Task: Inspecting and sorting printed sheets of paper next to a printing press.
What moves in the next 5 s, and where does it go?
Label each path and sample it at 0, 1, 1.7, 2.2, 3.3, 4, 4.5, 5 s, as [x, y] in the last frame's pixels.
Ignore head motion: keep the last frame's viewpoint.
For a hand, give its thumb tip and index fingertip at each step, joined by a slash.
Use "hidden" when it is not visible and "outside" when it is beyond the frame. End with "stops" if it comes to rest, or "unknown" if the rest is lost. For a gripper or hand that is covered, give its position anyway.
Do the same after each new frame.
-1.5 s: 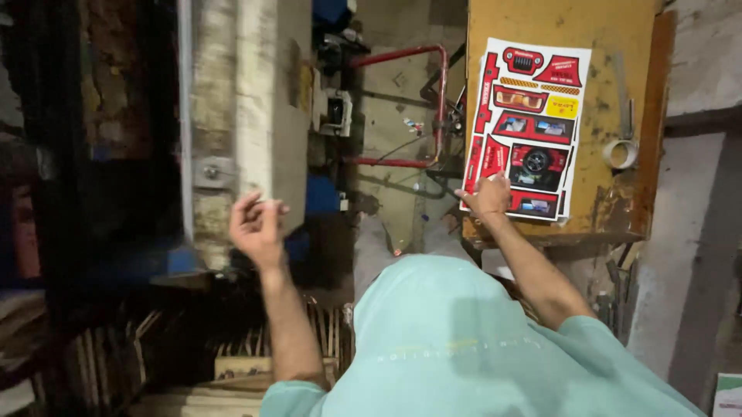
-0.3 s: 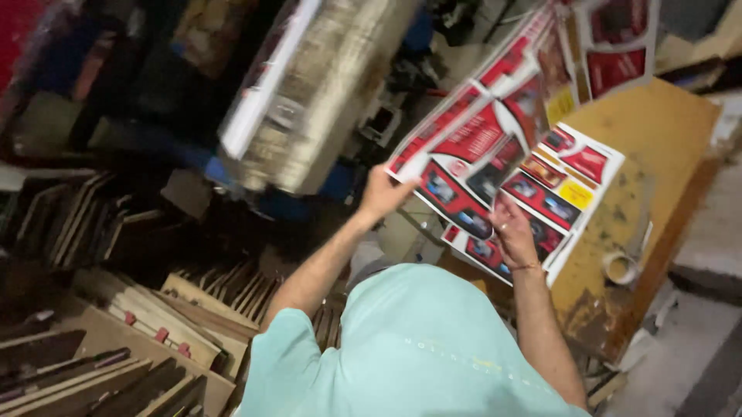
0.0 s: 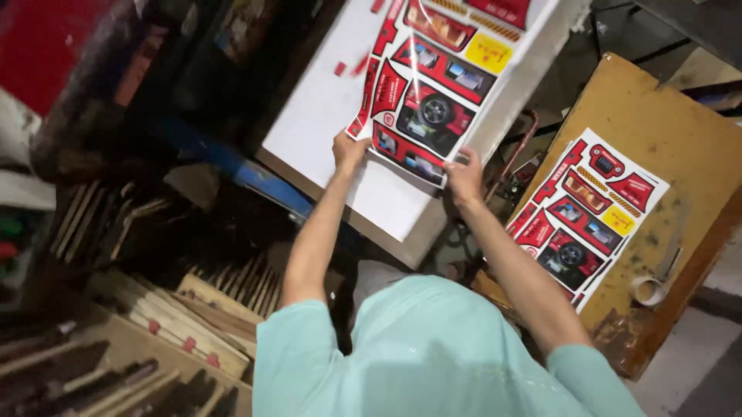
red car sticker sheet: [446, 70] hidden hidden [342, 76] hidden hidden hidden hidden
red car sticker sheet: [586, 218] [586, 218] [559, 236] [583, 137] [332, 34] hidden hidden hidden
red car sticker sheet: hidden hidden [579, 214] [579, 214] [579, 214] [584, 224] [617, 211] [412, 71]
left hand: [371, 141]/[365, 135] [367, 179]/[364, 172] [541, 257]/[534, 248] [463, 192]/[461, 170] [310, 143]/[299, 129] [521, 269]/[514, 258] [552, 239]/[554, 221] [345, 134]/[338, 133]
right hand: [446, 166]/[458, 150] [476, 244]/[497, 250] [550, 279]/[564, 273] [544, 233]/[548, 209] [496, 213]/[506, 220] [521, 253]/[518, 249] [567, 273]/[563, 252] [424, 154]/[432, 142]

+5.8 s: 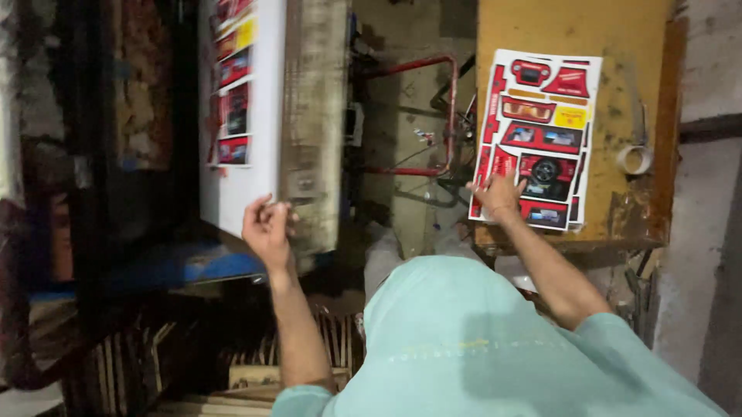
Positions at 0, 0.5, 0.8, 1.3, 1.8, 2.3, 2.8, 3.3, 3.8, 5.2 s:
red car sticker sheet: [538, 139] [514, 139] [500, 137] [447, 93] [324, 70] [275, 74] hidden hidden hidden hidden
red car sticker sheet: hidden hidden hidden [534, 128] [534, 128] [534, 128] [534, 128] [522, 139] [480, 74] hidden
left hand: [284, 205]/[271, 196] [488, 232]/[484, 214] [488, 198]/[483, 191] [425, 169]/[417, 155] [282, 151]/[275, 157] [247, 172]/[236, 173] [397, 196]/[390, 186] [498, 193]/[489, 184] [417, 164]/[409, 147] [390, 192]/[384, 185]
right hand: [470, 186]/[488, 185] [479, 193]/[486, 197] [524, 203]/[532, 191] [504, 180]/[491, 156] [370, 136]/[370, 118] [409, 139]/[409, 128] [475, 200]/[487, 197] [529, 197]/[537, 186] [508, 164]/[499, 145] [475, 197]/[489, 194]

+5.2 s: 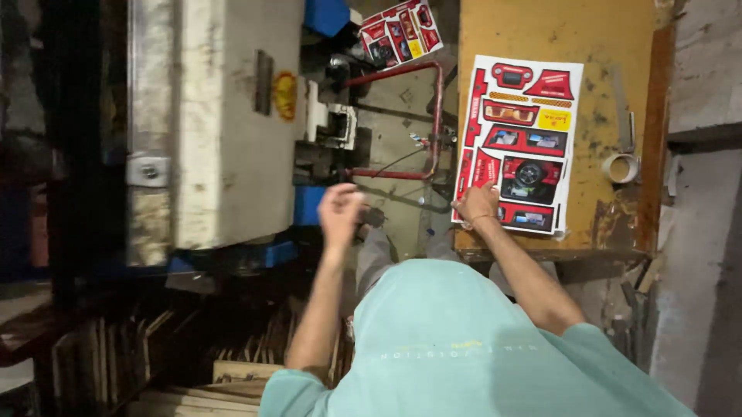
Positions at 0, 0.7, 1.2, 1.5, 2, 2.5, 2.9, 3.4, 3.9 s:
red car sticker sheet: [519, 144] [499, 143] [329, 74] [272, 74] [274, 68] hidden hidden hidden hidden
red car sticker sheet: hidden hidden [511, 135] [511, 135] [511, 135] [511, 135] [502, 152] [490, 115] [272, 40]
left hand: [359, 196]/[353, 189] [496, 191]/[487, 179] [303, 170]/[296, 163] [256, 153]/[251, 157] [242, 160]/[236, 158] [379, 190]/[374, 183] [483, 222]/[475, 213] [464, 175]/[454, 159] [248, 136]/[243, 134]
right hand: [452, 205]/[467, 203] [522, 197]/[516, 187] [412, 157]/[411, 133] [344, 132]/[348, 119] [390, 128]/[389, 117] [451, 196]/[469, 195] [472, 199]/[469, 194] [513, 181]/[502, 168] [335, 114]/[340, 96]

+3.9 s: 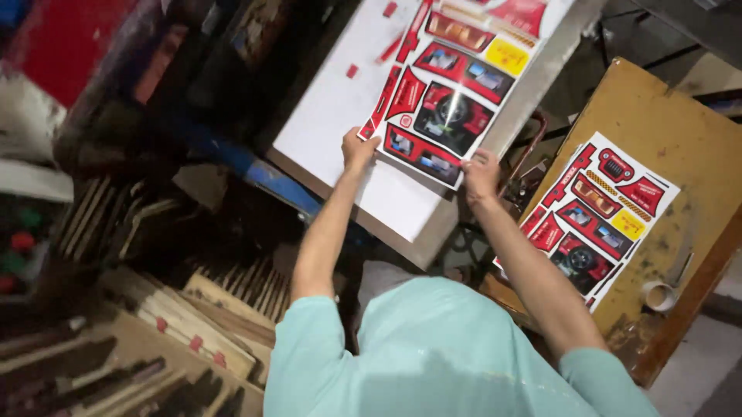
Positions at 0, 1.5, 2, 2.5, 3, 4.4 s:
red car sticker sheet: [589, 222] [545, 235] [532, 197] [461, 94] [426, 82] hidden
left hand: [381, 139]/[375, 134] [522, 301]/[521, 289] [571, 267]/[576, 248] [396, 146]/[390, 144] [349, 132]/[344, 130] [585, 273]/[588, 260]
right hand: [463, 161]/[476, 148] [537, 286]/[534, 278] [571, 286]/[563, 268] [476, 168]/[486, 157] [479, 155]/[477, 144] [589, 295]/[585, 273]

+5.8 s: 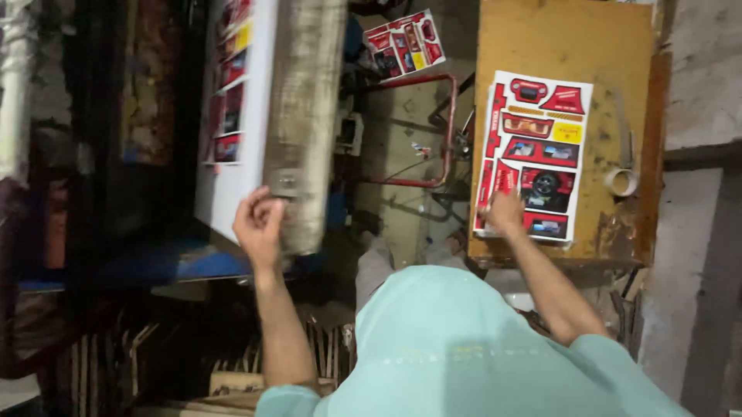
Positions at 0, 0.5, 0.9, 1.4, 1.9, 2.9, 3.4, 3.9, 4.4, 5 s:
red car sticker sheet: [536, 154] [533, 157] [521, 155] [404, 88] [322, 78] hidden hidden [243, 87] [243, 87] hidden
red car sticker sheet: hidden hidden hidden [524, 145] [524, 145] [541, 158] [538, 161] [355, 78] [302, 68] [209, 65]
left hand: [284, 202]/[272, 190] [484, 247]/[480, 230] [515, 203]/[506, 196] [363, 175]/[349, 163] [288, 148]/[277, 152] [476, 240]/[473, 221] [515, 199]/[512, 192] [318, 163]/[313, 157] [282, 144]/[274, 148] [284, 192]/[274, 183]
right hand: [477, 206]/[492, 200] [484, 217]/[488, 215] [541, 215]/[551, 204] [461, 167]/[456, 146] [380, 142]/[379, 123] [482, 207]/[488, 207] [546, 212]/[546, 200] [426, 149]/[421, 123] [382, 138]/[376, 122] [467, 204]/[482, 206]

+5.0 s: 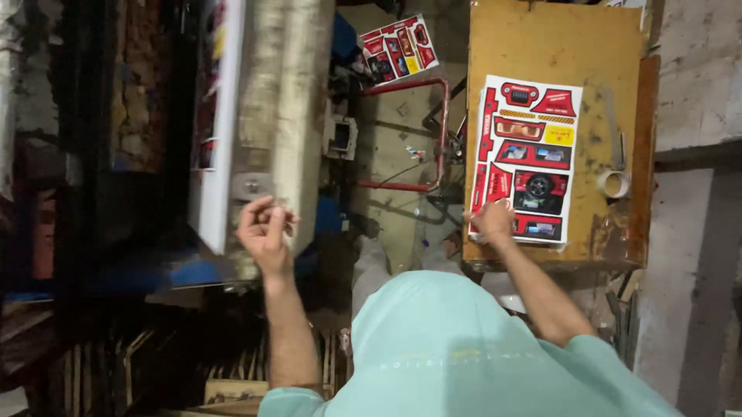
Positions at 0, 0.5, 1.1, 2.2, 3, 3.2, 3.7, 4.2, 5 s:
red car sticker sheet: [527, 159] [541, 169] [492, 138] [297, 77] hidden hidden hidden outside hidden
red car sticker sheet: hidden hidden [538, 153] [538, 153] [534, 168] [523, 163] [479, 129] [326, 89] hidden
left hand: [283, 205]/[272, 196] [498, 255]/[493, 238] [493, 195]/[490, 181] [255, 165]/[245, 165] [486, 250]/[485, 235] [502, 229]/[494, 222] [447, 185]/[440, 169] [289, 159]/[282, 162] [335, 218]/[325, 201]
right hand: [464, 217]/[480, 219] [493, 221]/[494, 218] [526, 202]/[516, 187] [404, 154]/[402, 144] [490, 224]/[494, 221] [514, 225]/[511, 219] [513, 198]/[504, 185] [372, 143]/[376, 128] [479, 215]/[498, 217]

